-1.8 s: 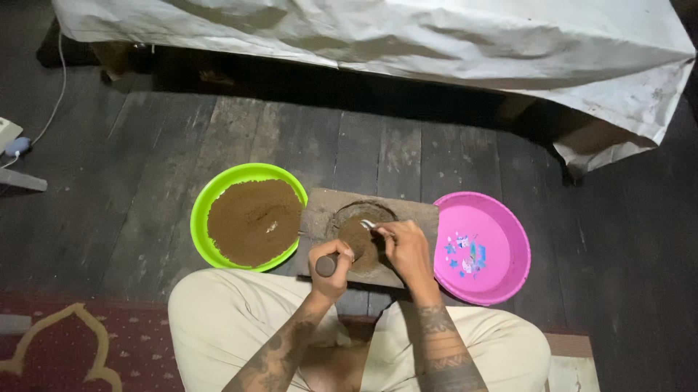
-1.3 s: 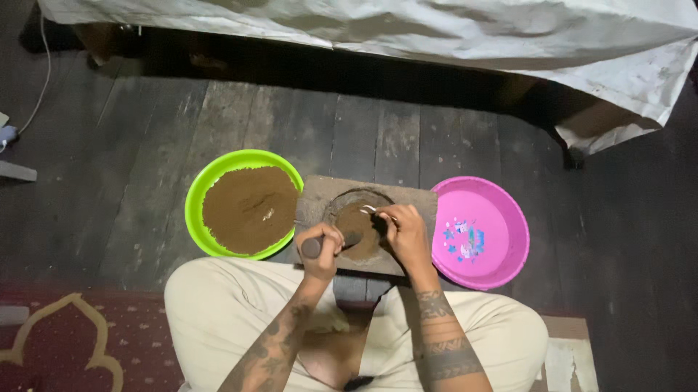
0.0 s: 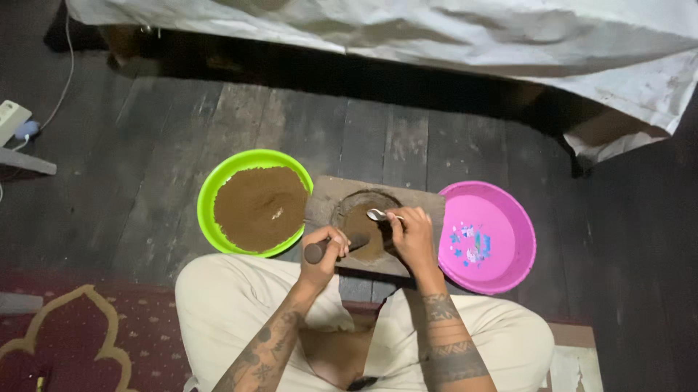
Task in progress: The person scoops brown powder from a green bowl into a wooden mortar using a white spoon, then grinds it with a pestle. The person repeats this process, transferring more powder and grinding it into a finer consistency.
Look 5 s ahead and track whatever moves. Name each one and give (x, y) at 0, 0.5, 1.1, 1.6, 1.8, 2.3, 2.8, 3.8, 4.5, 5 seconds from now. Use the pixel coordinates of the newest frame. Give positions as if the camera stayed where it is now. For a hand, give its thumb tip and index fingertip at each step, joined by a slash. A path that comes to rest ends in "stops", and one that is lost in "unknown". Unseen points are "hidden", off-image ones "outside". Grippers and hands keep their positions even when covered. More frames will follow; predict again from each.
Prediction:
white plastic spoon: (385, 216) (387, 219) (354, 218) (313, 199) (247, 186) (228, 190) (246, 201) (248, 182) (345, 206) (332, 213)
left hand: (343, 236)/(343, 254) (335, 253)/(329, 235) (341, 223)/(349, 211) (317, 195)/(314, 190) (243, 184)/(244, 182) (222, 187)/(220, 189) (247, 199)/(244, 198) (253, 180)/(246, 177) (344, 207)/(348, 205) (328, 214)/(332, 212)
right hand: (389, 215)/(386, 215) (398, 215)/(392, 216) (350, 219)/(347, 216) (369, 227)/(375, 209) (394, 228)/(400, 216) (386, 235)/(389, 225) (386, 233)/(390, 224) (385, 232)/(388, 226) (399, 230)/(396, 222) (411, 233)/(415, 215)

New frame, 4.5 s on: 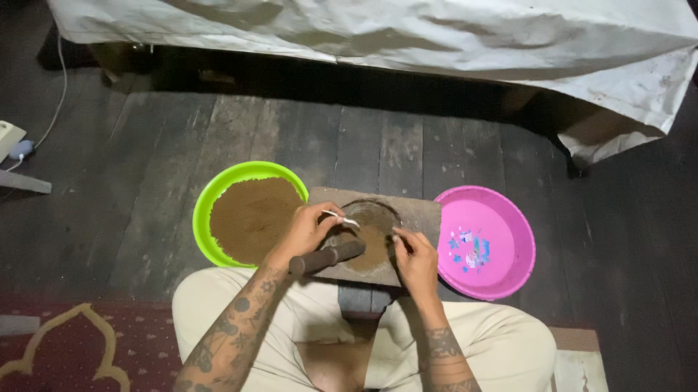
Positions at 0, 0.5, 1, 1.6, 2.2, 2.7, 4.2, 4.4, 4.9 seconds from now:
white plastic spoon: (341, 218) (328, 225) (302, 215) (226, 214) (249, 217) (240, 212) (352, 213) (357, 215) (388, 233)
left hand: (340, 218)/(344, 216) (325, 226)/(329, 223) (292, 215)/(292, 211) (221, 212)/(225, 210) (249, 218)/(250, 212) (239, 212)/(237, 209) (355, 217)/(360, 215) (360, 220)/(363, 216) (343, 265)/(322, 243)
right hand: (396, 240)/(394, 232) (408, 242)/(412, 224) (405, 225)/(401, 225) (395, 232)/(394, 229) (396, 231)/(396, 229) (396, 231)/(395, 230) (360, 226)/(361, 210) (364, 228)/(368, 209) (391, 233)/(384, 232)

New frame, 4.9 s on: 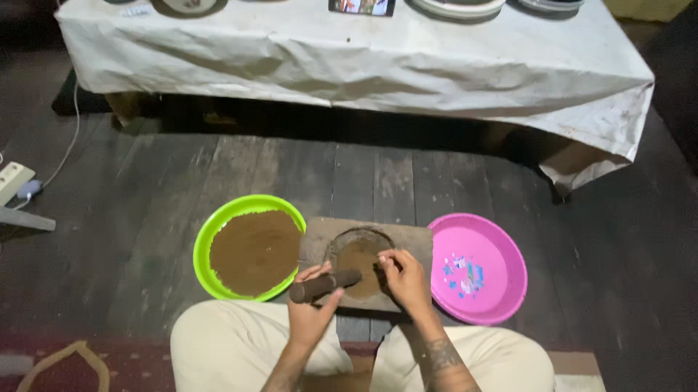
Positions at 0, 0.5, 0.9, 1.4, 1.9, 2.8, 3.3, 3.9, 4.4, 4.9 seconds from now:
dark wooden pestle: (325, 284) (358, 302) (367, 304) (350, 298) (350, 296) (332, 290) (339, 291) (334, 287) (348, 285) (341, 291)
white plastic spoon: (383, 259) (389, 251) (384, 258) (381, 253) (375, 261) (389, 250) (371, 251) (370, 258) (372, 260) (380, 251)
left hand: (340, 291)/(320, 270) (381, 288)/(366, 305) (388, 289)/(370, 307) (370, 282)/(354, 300) (372, 283)/(357, 300) (353, 269)/(343, 295) (361, 273)/(351, 295) (356, 273)/(343, 292) (368, 275)/(358, 288) (361, 275)/(351, 296)

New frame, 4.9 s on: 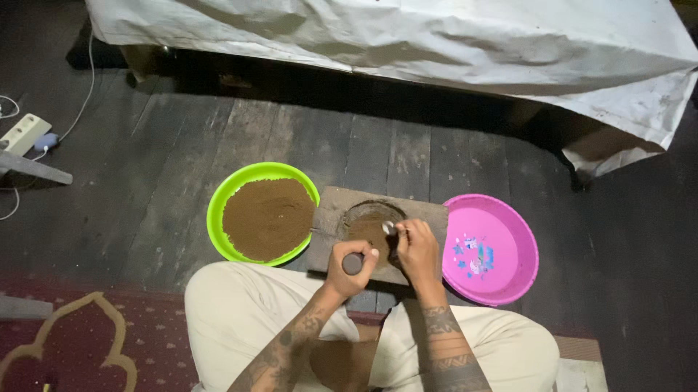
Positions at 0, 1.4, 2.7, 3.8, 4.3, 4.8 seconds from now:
dark wooden pestle: (352, 262) (350, 258) (338, 265) (364, 265) (365, 271) (359, 262)
left hand: (375, 248)/(364, 267) (374, 247)/(366, 263) (366, 250)/(359, 267) (395, 250)/(376, 272) (393, 259)/(377, 277) (386, 244)/(369, 269)
right hand: (400, 226)/(397, 231) (392, 247)/(404, 218) (388, 230)/(386, 229) (389, 238)/(382, 237) (387, 237)/(383, 237) (389, 238)/(387, 238)

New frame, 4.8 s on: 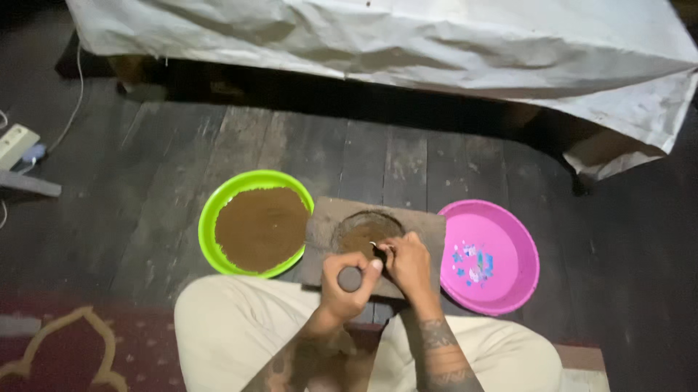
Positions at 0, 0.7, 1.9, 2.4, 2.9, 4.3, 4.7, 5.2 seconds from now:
dark wooden pestle: (350, 278) (341, 279) (354, 279) (355, 287) (355, 289) (352, 285) (350, 284) (334, 273)
left hand: (378, 258)/(361, 285) (364, 259)/(358, 281) (382, 265)/(367, 286) (379, 274)/(364, 292) (384, 271)/(365, 291) (378, 269)/(360, 288) (372, 264)/(362, 287) (358, 253)/(351, 279)
right hand: (384, 247)/(382, 247) (387, 239)/(381, 241) (382, 246)/(380, 247) (384, 246)/(379, 247) (384, 243)/(382, 247) (382, 247)/(377, 245) (385, 244)/(382, 244) (398, 235)/(399, 241)

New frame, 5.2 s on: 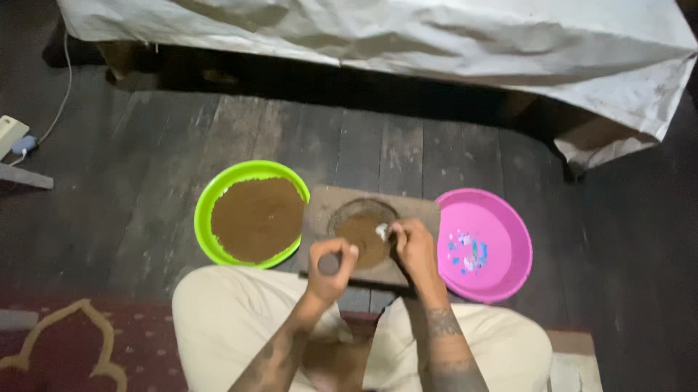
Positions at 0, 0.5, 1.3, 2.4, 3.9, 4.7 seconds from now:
dark wooden pestle: (329, 264) (351, 280) (343, 273) (336, 265) (346, 281) (347, 276)
white plastic spoon: (387, 230) (378, 231) (379, 226) (375, 234) (374, 235) (381, 230)
left hand: (353, 243)/(347, 269) (378, 266)/(370, 284) (365, 252)/(358, 273) (363, 248)/(350, 269) (377, 266)/(357, 285) (375, 261)/(361, 279)
right hand: (394, 225)/(394, 231) (384, 236)/(380, 235) (386, 231)/(379, 229) (382, 238)/(377, 237) (379, 238)/(375, 241) (384, 231)/(379, 230)

